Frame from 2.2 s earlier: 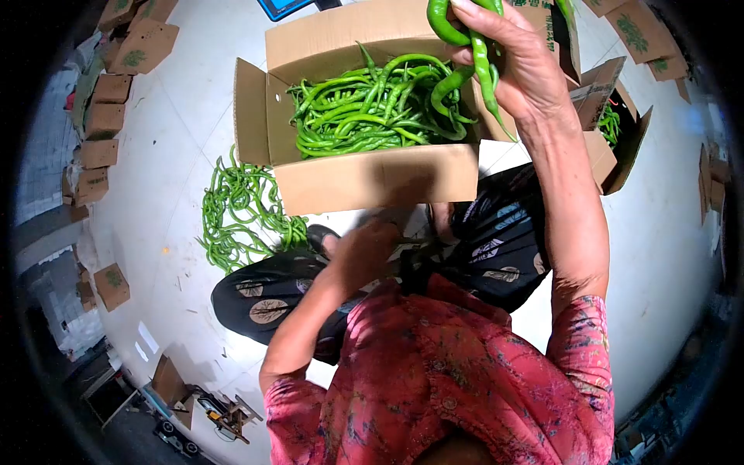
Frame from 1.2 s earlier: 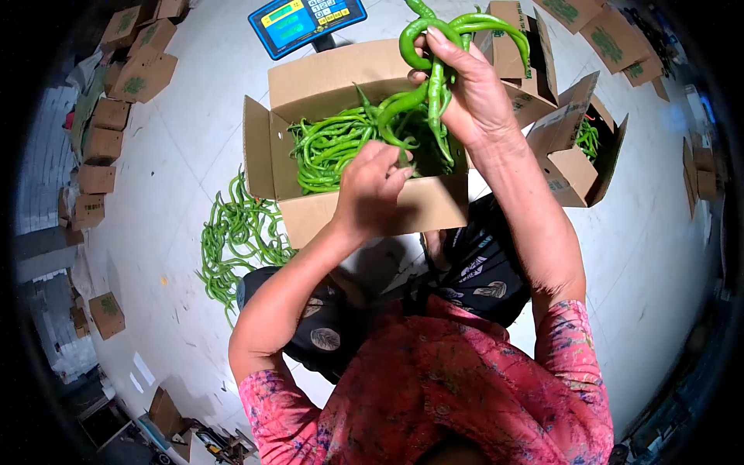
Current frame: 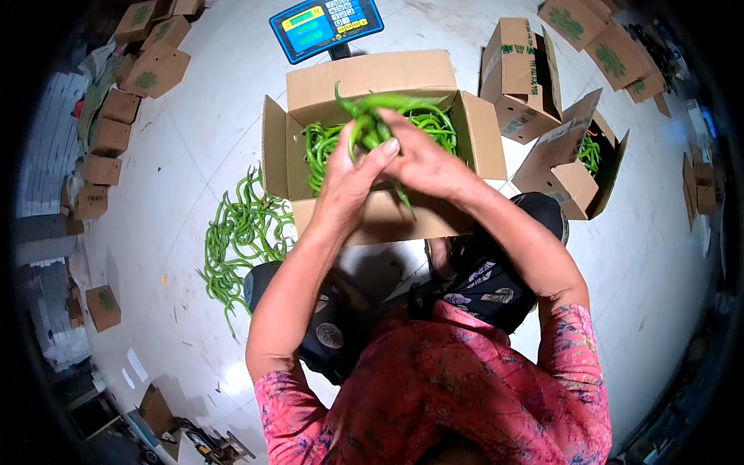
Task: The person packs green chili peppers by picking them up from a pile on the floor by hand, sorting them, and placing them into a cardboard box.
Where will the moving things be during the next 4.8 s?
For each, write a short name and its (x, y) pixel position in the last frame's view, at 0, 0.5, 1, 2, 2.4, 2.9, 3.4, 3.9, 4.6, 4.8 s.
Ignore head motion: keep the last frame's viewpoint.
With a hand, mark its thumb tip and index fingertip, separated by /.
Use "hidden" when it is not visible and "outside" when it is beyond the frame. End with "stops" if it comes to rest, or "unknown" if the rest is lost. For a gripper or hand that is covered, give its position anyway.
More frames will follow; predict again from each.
bunch of green chili peppers: (372, 130) (322, 149) (335, 160) (337, 167) (335, 167) (331, 166) (331, 167) (335, 170) (330, 165) (337, 168)
left hand: (390, 141)/(376, 122) (323, 117)/(326, 117) (332, 124)/(338, 122) (335, 130)/(339, 128) (336, 131)/(337, 129) (331, 133)/(335, 129) (329, 134)/(335, 128) (334, 131)/(340, 127) (324, 131)/(335, 124) (334, 131)/(350, 126)
right hand: (372, 158)/(364, 118) (458, 181)/(453, 152) (512, 329)/(510, 319) (510, 306)/(511, 297) (506, 328)/(505, 328) (509, 336)/(510, 336) (502, 313)/(500, 305) (503, 311)/(505, 301) (524, 321)/(524, 320) (506, 345)/(509, 341)

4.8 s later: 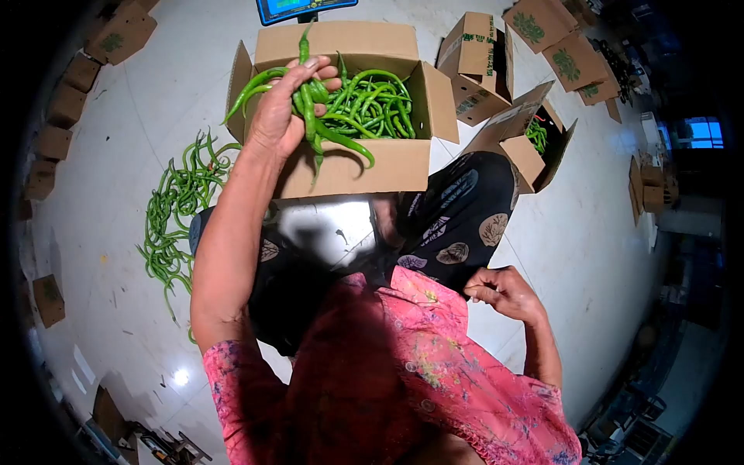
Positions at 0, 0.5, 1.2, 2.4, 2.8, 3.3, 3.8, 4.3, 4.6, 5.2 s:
bunch of green chili peppers: (305, 100) (315, 92) (406, 58) (442, 26) (426, 37) (373, 55) (359, 73) (361, 67) (358, 68) (350, 62)
long thick green chili pepper: hidden hidden hidden (365, 87) (323, 45) hidden hidden hidden hidden hidden
left hand: (311, 62)/(324, 63) (324, 69)/(327, 61) (286, 63)/(292, 59) (336, 92)/(338, 95) (299, 76)/(299, 72) (303, 70)/(304, 66) (333, 79)/(332, 71) (318, 66)/(324, 65) (321, 75)/(320, 72) (306, 57)/(308, 62)
right hand: (470, 294)/(472, 291) (307, 119)/(328, 68) (403, 33)/(385, 39) (446, 22)/(441, 20) (428, 34)/(424, 28) (397, 75)/(387, 59) (372, 72)/(370, 67) (371, 62)/(355, 71) (373, 62)/(362, 69) (365, 72)/(359, 80)

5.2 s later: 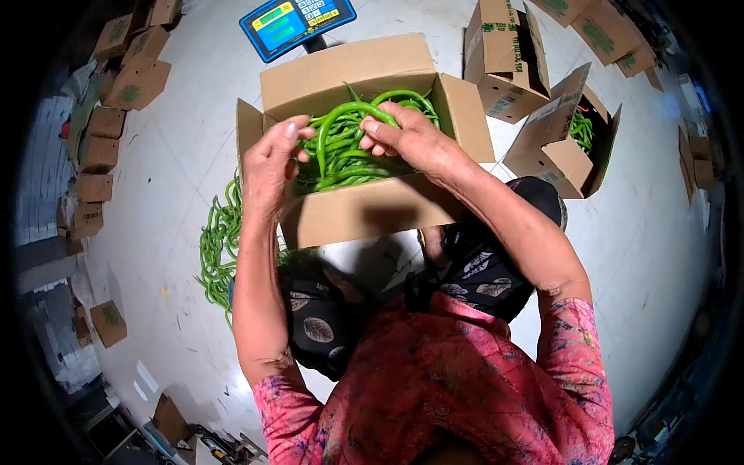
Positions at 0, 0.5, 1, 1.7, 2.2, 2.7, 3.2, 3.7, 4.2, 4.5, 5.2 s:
bunch of green chili peppers: (346, 114) (322, 128) (285, 120) hidden hidden hidden hidden hidden hidden hidden hidden
long green chili pepper: hidden hidden hidden hidden (317, 140) (309, 166) (295, 187) hidden hidden hidden hidden
left hand: (294, 124)/(304, 121) (307, 143)/(314, 141) (277, 135)/(282, 131) (300, 186)/(296, 177) (281, 151)/(290, 155) (271, 165)/(280, 165) (237, 208)/(233, 193) (213, 225)/(207, 205) (184, 236)/(183, 218) (218, 304)/(226, 304) (263, 347)/(259, 351)
right hand: (364, 124)/(363, 130) (368, 126)/(376, 100) (377, 206)/(368, 182) (373, 189)/(366, 184) (363, 190)/(356, 170) (340, 170)/(340, 159) (312, 187)/(313, 180) (288, 155)/(275, 133) (298, 154)/(294, 137) (280, 216)/(261, 182) (316, 209)/(282, 199)

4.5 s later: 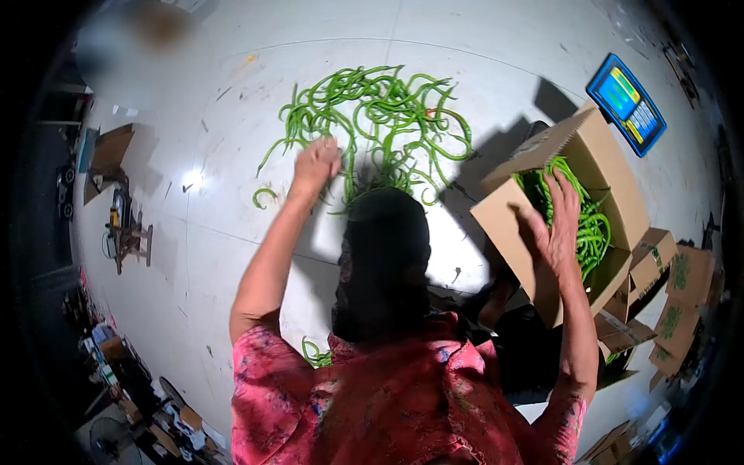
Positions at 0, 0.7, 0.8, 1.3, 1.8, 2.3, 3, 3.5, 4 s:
small hooked green chili pepper: (262, 194) (262, 194) (262, 194) (262, 194) (277, 191) hidden hidden hidden hidden
bunch of green chili peppers: hidden hidden hidden hidden hidden (296, 112) (336, 136) (363, 94) (477, 123)
left hand: (336, 149)/(342, 159) (276, 203)/(267, 201) (275, 199)/(268, 198) (300, 184)/(302, 183) (277, 199)/(269, 192) (306, 119)/(288, 119) (338, 149)/(338, 140) (379, 105)/(374, 89) (474, 147)/(476, 123)
right hand: (527, 207)/(550, 174) (519, 220)/(524, 189) (518, 221)/(524, 189) (516, 218)/(525, 187) (517, 217)/(526, 187) (519, 217)/(526, 187) (518, 215)/(523, 179) unknown

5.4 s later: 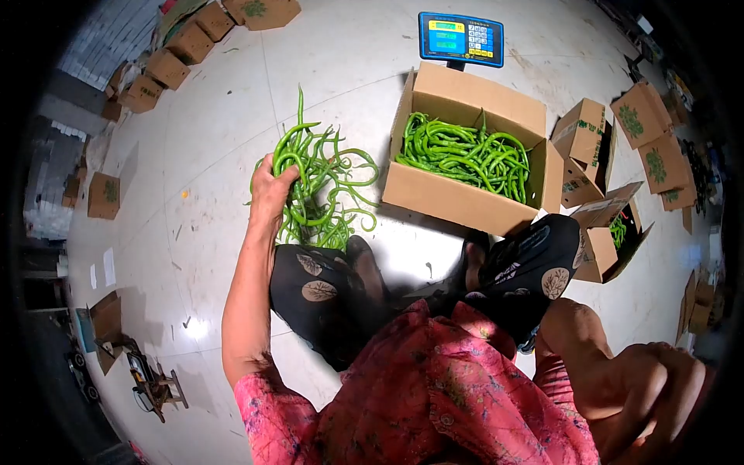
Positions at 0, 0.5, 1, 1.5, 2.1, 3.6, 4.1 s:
bunch of green chili peppers: (295, 160) (295, 161) (340, 192) (442, 191) (514, 168) (504, 161) (470, 134)
left hand: (295, 167)/(292, 160) (294, 166)/(294, 150) (341, 198)/(344, 174) (428, 187)/(440, 175) (423, 162)/(425, 155) (495, 194)/(493, 165) (479, 160)/(471, 154)

